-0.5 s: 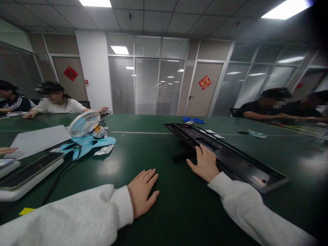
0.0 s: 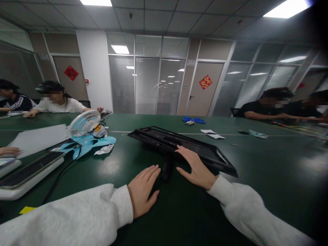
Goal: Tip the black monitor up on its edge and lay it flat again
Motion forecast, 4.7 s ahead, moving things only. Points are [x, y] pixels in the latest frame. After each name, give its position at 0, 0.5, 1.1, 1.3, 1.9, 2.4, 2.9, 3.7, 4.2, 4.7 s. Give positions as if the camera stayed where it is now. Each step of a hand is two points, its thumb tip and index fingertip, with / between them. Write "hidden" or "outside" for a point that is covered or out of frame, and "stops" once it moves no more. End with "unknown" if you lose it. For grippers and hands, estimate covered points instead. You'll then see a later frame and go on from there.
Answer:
black monitor housing with stand: [177, 148] [165, 152] [162, 154] [162, 155] stops
black monitor bezel frame: [180, 143] [168, 146] [166, 146] stops
left hand: [157, 192]/[162, 170] [166, 210]/[174, 185] [169, 218]/[172, 189] [169, 230]/[174, 196] [156, 191]/[166, 171] [157, 187]/[164, 166] stops
right hand: [179, 167]/[177, 151] [175, 175]/[169, 160] [183, 159]/[182, 153] [182, 160]/[182, 155] [182, 163]/[188, 156] [186, 161]/[191, 157] [186, 159]/[192, 157] [185, 161]/[190, 157] [188, 157]/[188, 154] [188, 157]/[189, 156]

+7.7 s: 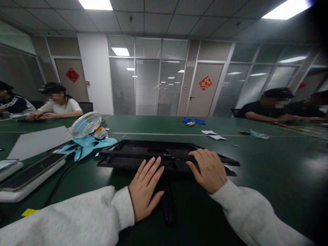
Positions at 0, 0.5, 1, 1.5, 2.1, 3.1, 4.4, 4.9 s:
left hand: [159, 190]/[165, 168] [159, 190]/[165, 168] [158, 190]/[165, 168] [159, 190]/[164, 168] [158, 189]/[164, 168] [150, 157]/[139, 155] [136, 158]/[144, 153] [132, 159]/[142, 154]

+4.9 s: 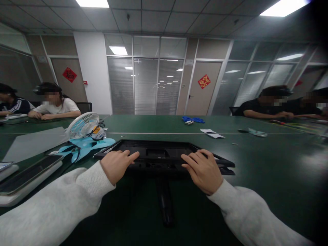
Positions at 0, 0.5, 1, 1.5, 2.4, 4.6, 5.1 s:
black monitor housing with stand: [161, 160] [161, 160] [161, 160] [161, 160] [161, 160] [161, 160] [159, 153]
left hand: [127, 160]/[137, 154] [128, 162]/[138, 156] [130, 164]/[137, 157] [130, 163]/[137, 157] [124, 160]/[138, 154] [131, 129]/[129, 127] [133, 132]/[132, 129]
right hand: [184, 163]/[182, 157] [184, 163]/[182, 157] [183, 166]/[182, 161] [184, 165]/[183, 159] [185, 163]/[183, 158] [187, 130]/[188, 129] unknown

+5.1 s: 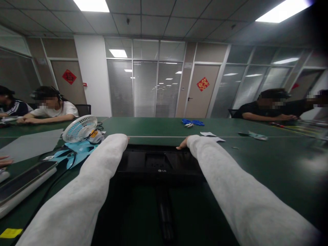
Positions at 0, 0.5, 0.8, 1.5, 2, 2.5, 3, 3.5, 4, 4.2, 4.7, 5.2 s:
black monitor housing with stand: [159, 164] [160, 164] [159, 164] [158, 162] [158, 162] [158, 164] [158, 164] [159, 163] [159, 168] [161, 167] [161, 174] [187, 166]
black monitor bezel frame: [159, 160] [159, 160] [159, 160] [158, 160] [158, 160] [158, 161] [158, 161] [159, 159] [160, 163] [161, 162] [162, 166] [186, 158]
left hand: [131, 139]/[130, 136] [138, 143]/[137, 139] [144, 149]/[142, 145] [150, 150]/[150, 145] [152, 149]/[153, 145] [152, 150]/[152, 147] [153, 152]/[153, 149] [152, 149]/[150, 146] [157, 206]/[165, 182] [154, 210]/[170, 190] [154, 220]/[172, 200] [165, 233]/[169, 207]

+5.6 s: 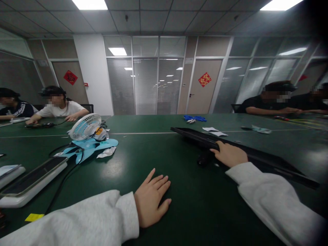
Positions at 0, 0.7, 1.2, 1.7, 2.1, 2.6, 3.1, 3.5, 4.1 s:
black monitor housing with stand: [225, 149] [233, 151] [235, 154] [238, 152] [239, 155] [227, 156] [193, 151] [176, 153] [170, 163]
black monitor bezel frame: [227, 145] [235, 146] [238, 143] [239, 147] [240, 148] [230, 148] [198, 145] [178, 147] [173, 152]
left hand: [173, 202]/[174, 183] [171, 203]/[172, 183] [171, 203]/[172, 183] [171, 203]/[172, 183] [174, 203]/[174, 182] [175, 204]/[177, 182] [176, 204]/[181, 182] [186, 214]/[186, 190] [190, 244]/[192, 217]
right hand: [212, 148]/[218, 146] [225, 147]/[229, 149] [228, 144]/[233, 148] [226, 144]/[226, 144] [213, 149]/[219, 146] [199, 155]/[202, 148] [187, 167]/[183, 155] [184, 180]/[177, 165] [183, 186]/[174, 176]

